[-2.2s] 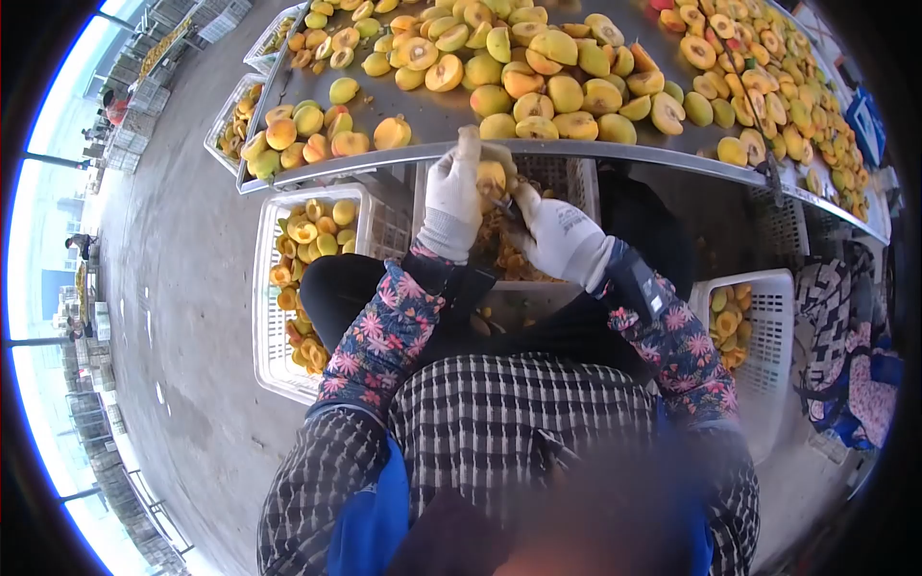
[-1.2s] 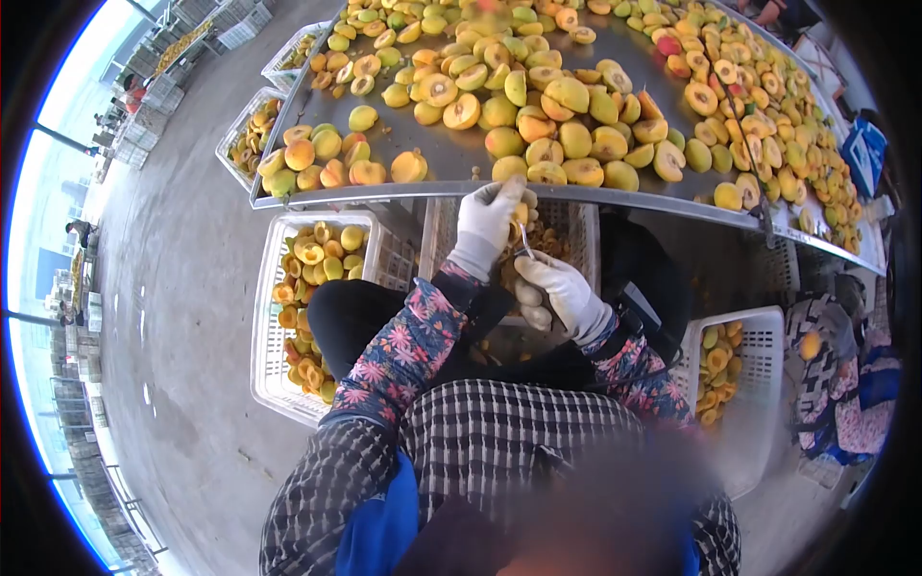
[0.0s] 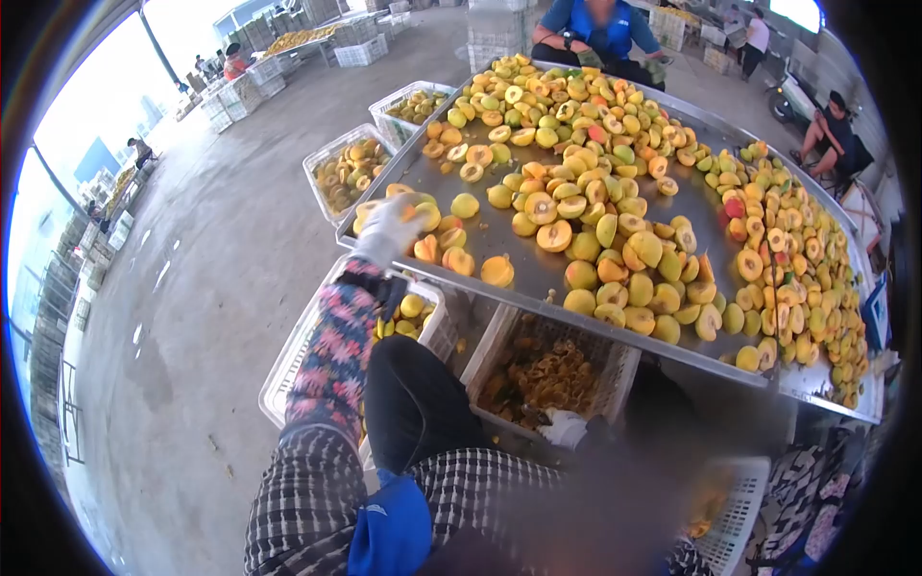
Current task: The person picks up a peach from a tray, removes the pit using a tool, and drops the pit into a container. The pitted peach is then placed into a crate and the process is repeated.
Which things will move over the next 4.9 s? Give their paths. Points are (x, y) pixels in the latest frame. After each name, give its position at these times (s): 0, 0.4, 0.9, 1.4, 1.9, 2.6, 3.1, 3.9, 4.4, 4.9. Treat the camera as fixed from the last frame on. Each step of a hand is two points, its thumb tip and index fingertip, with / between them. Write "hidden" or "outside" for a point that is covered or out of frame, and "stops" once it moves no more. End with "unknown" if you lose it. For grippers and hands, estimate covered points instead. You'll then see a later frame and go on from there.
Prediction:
metal pitting tool: hidden hidden hidden (570, 383) (561, 389) (551, 388) (561, 373) (601, 329) (604, 355) (588, 398)
yellow-green peach piece: (464, 206) (486, 214) (531, 232) (488, 228) hidden hidden (452, 225) stops
orange peach half: hidden hidden hidden hidden hidden hidden (531, 210) (598, 306) (610, 326) hidden
left hand: (427, 216)/(417, 199) (480, 204)/(478, 197) (510, 190)/(542, 205) (503, 235)/(490, 211) (459, 210)/(447, 208) (481, 230)/(463, 207) (522, 192)/(543, 195) (595, 267)/(614, 292) (620, 281)/(618, 333) (560, 294)/(542, 289)
right hand: (536, 430)/(543, 418) (532, 431)/(538, 419) (538, 426)/(545, 418) (562, 402)/(570, 400) (558, 405)/(571, 404) (552, 404)/(562, 400) (555, 391)/(560, 388) (593, 351)/(607, 336) (599, 361)/(590, 359) (587, 414)/(597, 409)

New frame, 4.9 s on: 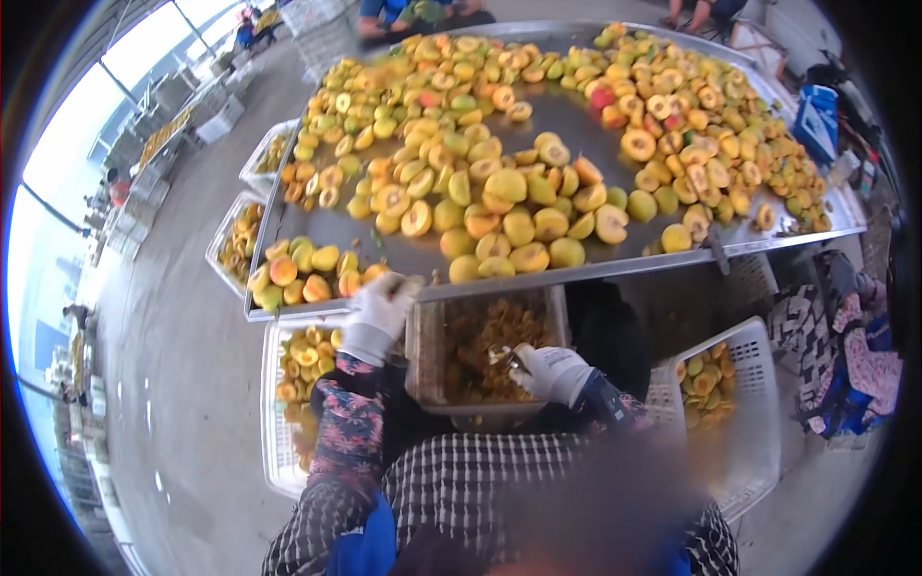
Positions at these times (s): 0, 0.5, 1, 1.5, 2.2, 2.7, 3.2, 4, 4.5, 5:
metal pitting tool: (509, 357) (499, 359) (519, 326) (472, 293) (478, 285) (476, 303) (489, 307) (485, 313) (481, 347) (501, 357)
yellow peach half: (458, 243) (456, 238) (429, 249) (459, 275) (458, 273) (468, 284) (477, 287) (483, 294) (478, 301) hidden
left hand: (417, 282)/(405, 283) (481, 271)/(465, 244) (404, 249)/(417, 221) (417, 245)/(452, 243) (413, 244)/(450, 244) (422, 249)/(463, 255) (432, 242)/(482, 257) (469, 255)/(490, 282) (458, 260)/(482, 279) (344, 288)/(338, 268)
right hand: (513, 374)/(526, 363) (505, 378)/(518, 369) (513, 337)/(518, 319) (475, 307)/(485, 279) (482, 309)/(489, 278) (477, 324)/(488, 302) (494, 324)/(497, 304) (488, 330)/(477, 314) (491, 344)/(483, 365) (508, 373)/(510, 371)

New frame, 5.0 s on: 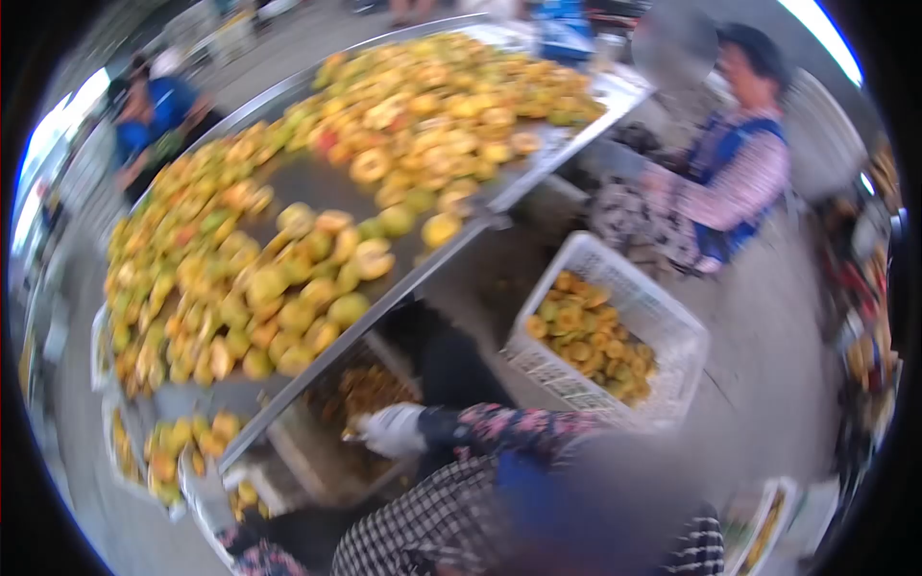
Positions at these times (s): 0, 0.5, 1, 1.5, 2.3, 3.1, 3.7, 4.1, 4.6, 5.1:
metal pitting tool: (354, 432) (352, 417) (270, 407) (285, 414) (299, 410) (306, 406) (296, 412) (305, 412) (309, 408) (314, 417)
yellow peach half: (271, 383) (262, 393) (253, 403) (263, 415) (272, 409) (278, 404) (269, 406) (274, 402) (290, 400) (296, 402)
left hand: (207, 452)/(193, 437) (296, 356)/(285, 349) (224, 395)/(239, 378) (232, 401)/(243, 379) (233, 401)/(266, 385) (238, 393)/(271, 382) (242, 399)/(268, 393) (255, 398)/(280, 396) (272, 383)/(295, 385) (276, 381)/(303, 389)
right hand: (369, 442)/(371, 438) (367, 430)/(360, 421) (285, 423)/(275, 396) (298, 428)/(296, 411) (311, 429)/(313, 409) (317, 426)/(319, 402) (310, 432)/(309, 410) (322, 433)/(316, 411) (326, 429)/(317, 407) (319, 435)/(327, 431)

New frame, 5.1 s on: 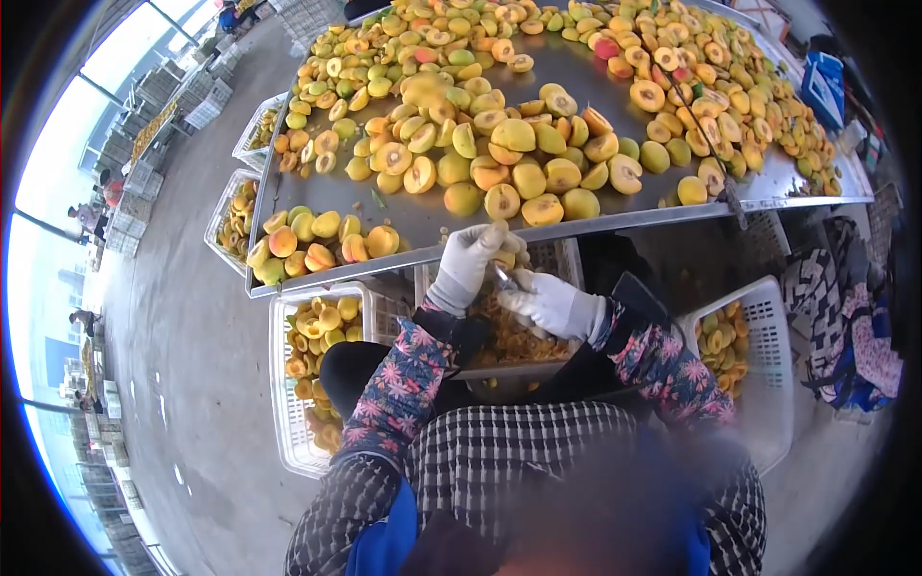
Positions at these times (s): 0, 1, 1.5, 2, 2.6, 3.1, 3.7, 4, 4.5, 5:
metal pitting tool: (506, 279) (519, 306) (534, 258) (505, 253) (499, 265) (500, 271) (497, 268) (489, 277) stops
yellow peach half: (501, 202) (501, 202) (482, 213) (492, 233) (483, 247) (487, 252) (475, 246) stops
left hand: (501, 224)/(515, 247) (463, 213)/(442, 188) (479, 203)/(482, 185) (456, 212)/(483, 205) (451, 225)/(478, 219) (454, 225)/(481, 231) (460, 237)/(477, 227) (437, 232)/(469, 234) (441, 235)/(465, 234) (447, 234)/(469, 234)
right hand: (501, 299)/(508, 299) (525, 321)/(535, 319) (532, 285)/(536, 269) (509, 271)/(517, 243) (499, 284)/(510, 266) (499, 297)/(509, 270) (491, 289)/(493, 274) (484, 295)/(491, 277) (475, 293)/(485, 277) (484, 294)/(490, 279)

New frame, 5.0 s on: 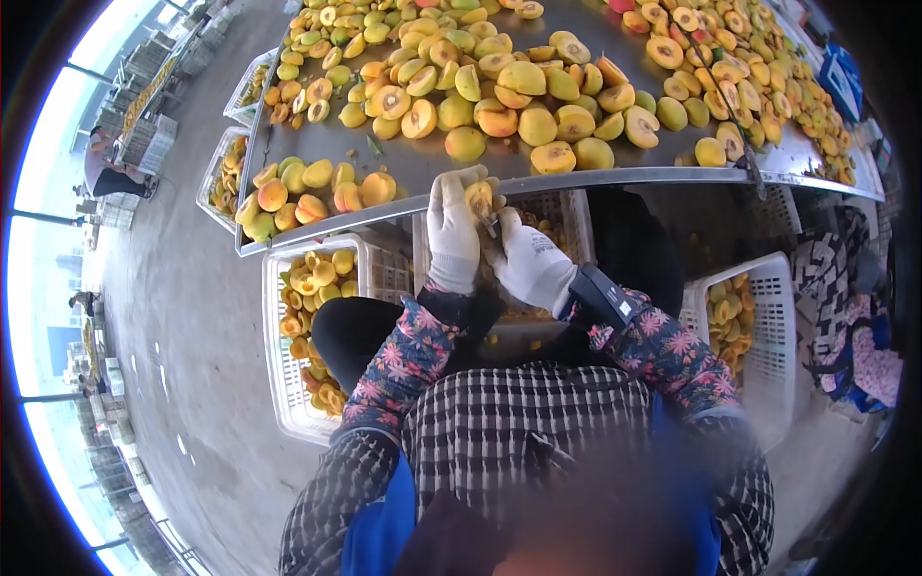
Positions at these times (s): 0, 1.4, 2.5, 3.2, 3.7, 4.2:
metal pitting tool: (491, 225) (497, 241) (521, 232) (529, 245) (502, 201) (500, 231)
yellow peach half: (481, 199) (486, 220) (423, 221) hidden hidden hidden
yellow-green peach half: (464, 144) (464, 144) (464, 144) (469, 139) (473, 186) (480, 207)
left hand: (449, 178)/(473, 179) (469, 176)/(491, 205) (389, 185)/(412, 187) (481, 150)/(463, 122) (439, 160)/(469, 145) (452, 170)/(486, 176)
right hand: (489, 245)/(495, 229) (490, 256)/(488, 256) (528, 252)/(526, 258) (533, 266)/(530, 262) (500, 225)/(508, 197) (497, 257)/(505, 237)

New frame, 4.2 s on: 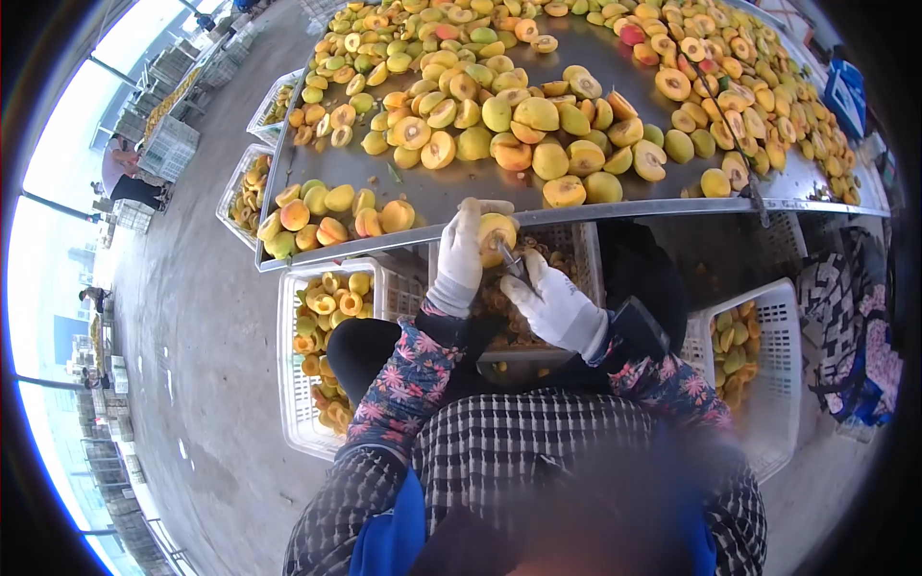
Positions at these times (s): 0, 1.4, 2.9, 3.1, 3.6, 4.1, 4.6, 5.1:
metal pitting tool: (511, 261) (531, 298) (506, 239) (513, 252) (508, 273) (530, 281) (542, 291) (546, 289)
orange peach half: (438, 150) (438, 150) (491, 221) (494, 238) (497, 246) (480, 240) hidden hidden
yellow peach half: (474, 143) (474, 143) (474, 143) (474, 143) (474, 143) (474, 143) (474, 143) (458, 155)
left hand: (469, 202)/(500, 208) (371, 234)/(368, 223) (454, 193)/(477, 185) (467, 198)/(490, 198) (475, 202)/(504, 220) (457, 202)/(482, 209) (428, 184)/(412, 144) (456, 161)/(447, 129)
right hand: (509, 286)/(517, 266) (540, 316)/(536, 309) (509, 262)/(520, 243) (516, 278)/(526, 258) (506, 291)/(504, 263) (541, 291)/(530, 307) (543, 312)/(550, 310) (546, 312)/(553, 310)

